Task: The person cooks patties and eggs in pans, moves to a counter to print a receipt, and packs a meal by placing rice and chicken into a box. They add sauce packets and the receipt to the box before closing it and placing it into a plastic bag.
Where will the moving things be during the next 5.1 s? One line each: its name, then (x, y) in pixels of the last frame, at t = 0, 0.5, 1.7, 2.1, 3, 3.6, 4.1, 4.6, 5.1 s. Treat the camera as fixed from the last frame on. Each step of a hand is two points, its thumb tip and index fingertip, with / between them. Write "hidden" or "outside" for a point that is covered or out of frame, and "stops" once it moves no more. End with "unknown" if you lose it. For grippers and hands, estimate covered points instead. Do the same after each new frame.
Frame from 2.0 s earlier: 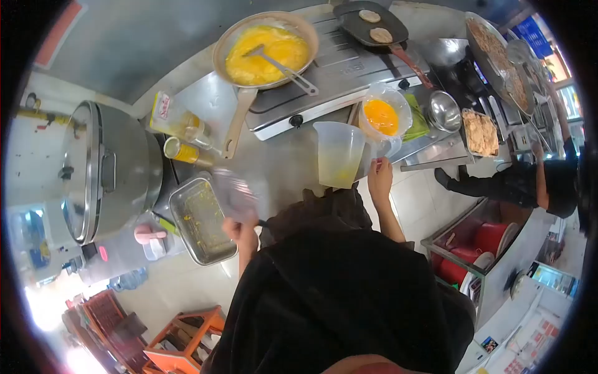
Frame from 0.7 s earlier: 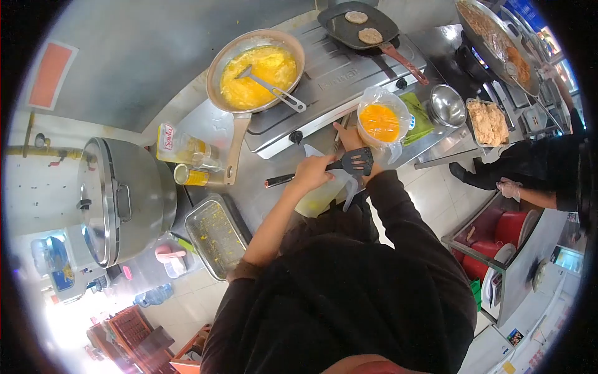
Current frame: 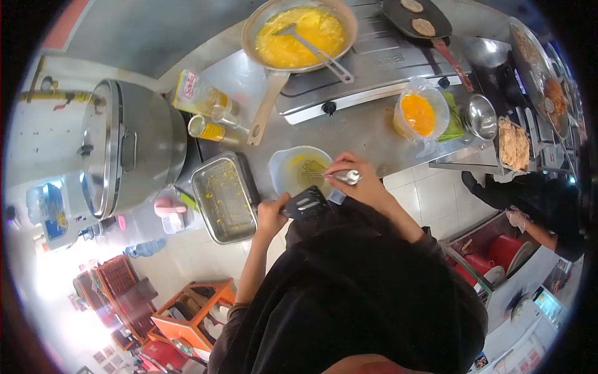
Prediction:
black slotted spatula: (294, 209) (228, 225) (451, 62) (462, 38) (464, 37) (473, 40) (458, 25) (471, 33) (449, 25)
clear measuring jug with egg residue: (303, 172) (251, 160) (259, 153) stops
metal whisk: (329, 175) (254, 182) (270, 166) stops
larger meat patty: (423, 27) (423, 27) (423, 27) (423, 27) (423, 27) (471, 36) (518, 40) (518, 40) (466, 25)
left hand: (287, 206)/(288, 200) (238, 215)/(230, 209) (410, 185)/(411, 155) (444, 170)/(444, 161) (456, 125)/(448, 111) (464, 88)/(459, 84) stops
right hand: (330, 180)/(330, 172) (272, 186)/(259, 176) (462, 137)/(470, 119) (480, 51)/(479, 43) (478, 45)/(477, 43) (493, 52)/(489, 45) (482, 45)/(475, 34) (496, 56)/(488, 42) (464, 32)/(456, 26)

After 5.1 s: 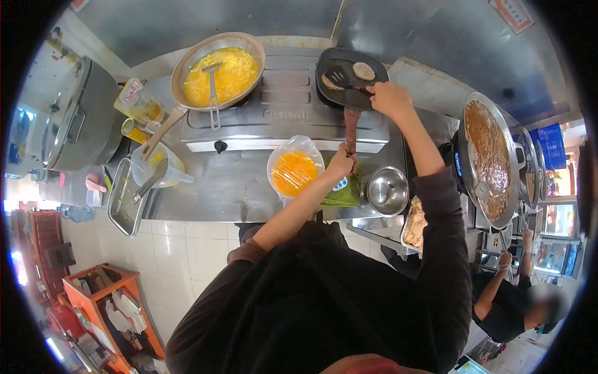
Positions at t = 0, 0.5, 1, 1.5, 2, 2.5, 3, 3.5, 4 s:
black slotted spatula: (359, 86) (363, 61) (364, 78) (374, 95) (367, 97) (367, 97) (363, 98) (379, 80) (376, 76)
larger meat patty: (332, 81) (333, 81) (333, 81) (346, 88) stops
right hand: (374, 96)/(370, 89) (397, 80)/(394, 71) (396, 93)/(382, 74) (399, 112)/(402, 104) (387, 111)/(393, 104) (394, 114)/(392, 103) (385, 114)/(386, 106) (385, 83)/(394, 83) (392, 86)/(391, 82)

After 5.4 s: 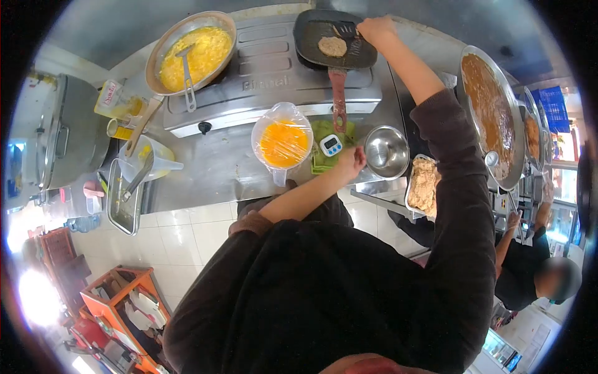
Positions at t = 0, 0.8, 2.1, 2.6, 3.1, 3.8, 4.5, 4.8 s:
black slotted spatula: (356, 33) (401, 49) (385, 199) (359, 91) (345, 61) (358, 58) (365, 60) (368, 61)
left hand: (353, 147)/(357, 147) (314, 230)/(333, 219) (280, 218)/(292, 206) (220, 142)/(211, 119) (219, 155)/(218, 143) (218, 150)/(219, 140) unknown
right hand: (369, 32)/(368, 34) (423, 87)/(428, 77) (374, 239)/(352, 222) (381, 137)/(375, 143) (362, 88)/(367, 89) (373, 88)/(376, 88) (382, 89)/(387, 89) (384, 89)/(389, 89)

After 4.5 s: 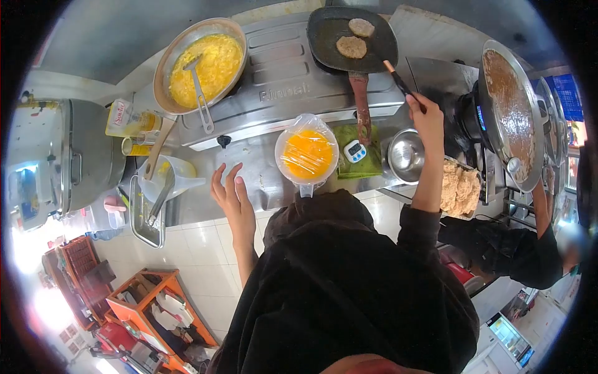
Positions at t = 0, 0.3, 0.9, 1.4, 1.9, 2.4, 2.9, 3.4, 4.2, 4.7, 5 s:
black slotted spatula: (388, 65) (391, 66) (385, 70) (394, 63) (397, 61) (380, 189) (383, 165) hidden hidden hidden hidden
right hand: (407, 98)/(411, 96) (409, 97)/(413, 96) (408, 102)/(411, 102) (411, 93)/(414, 94) (414, 91)/(417, 91) (378, 225)/(385, 211) (358, 180)/(374, 172) (236, 223)/(240, 220) (116, 224)/(118, 221) (105, 239)/(107, 236) (94, 249)/(95, 247)

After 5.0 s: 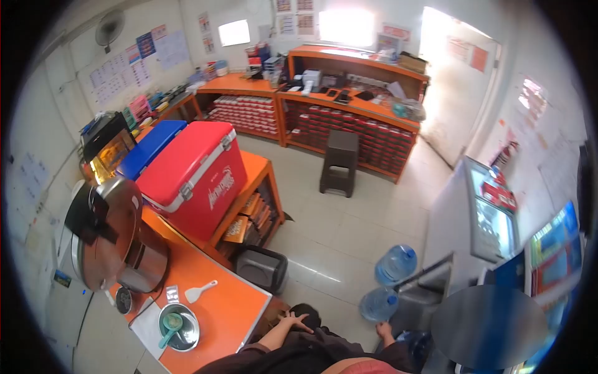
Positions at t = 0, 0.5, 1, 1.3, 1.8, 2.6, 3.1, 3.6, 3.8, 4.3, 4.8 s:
printed paper receipt: hidden hidden (299, 77) (299, 77) (299, 77) (296, 66) (300, 68) (282, 67) (271, 69) (227, 76) (191, 90)
left hand: (312, 331)/(308, 317) (290, 222)/(297, 222) (288, 169)/(288, 168) (278, 165)/(276, 168) (266, 113)/(264, 115) (290, 79)/(292, 78) (294, 64)/(297, 66) (283, 63)/(283, 64) (269, 65)/(269, 67) (224, 75)/(222, 74) (192, 91)/(189, 88)
right hand: (375, 324)/(376, 326) (359, 239)/(360, 241) (352, 175)/(352, 176) (326, 116)/(324, 116) (305, 95)/(304, 96) (293, 65)/(298, 64) (299, 66)/(300, 69) (283, 63)/(284, 65) (276, 65)/(277, 67) (229, 73)/(227, 72) (193, 82)/(196, 81)

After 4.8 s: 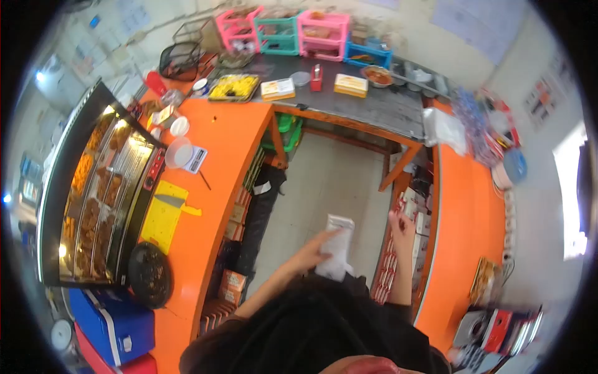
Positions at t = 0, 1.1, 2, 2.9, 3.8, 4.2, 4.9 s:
printed paper receipt: (335, 246) (225, 192) (379, 107) stops
black pen: hidden (307, 100) (406, 119) (387, 107) (382, 106) (381, 91) (376, 88)
left hand: (330, 256)/(341, 230) (215, 173)/(212, 176) (379, 106)/(383, 91) (379, 108)/(374, 95) (380, 108)/(374, 94) (358, 88)/(364, 74) (339, 89)/(349, 79)
right hand: (392, 215)/(398, 226) (318, 103)/(318, 102) (412, 113)/(408, 114) (383, 101)/(383, 105) (383, 103)/(382, 98) (378, 95)/(375, 86) (349, 86)/(347, 81)

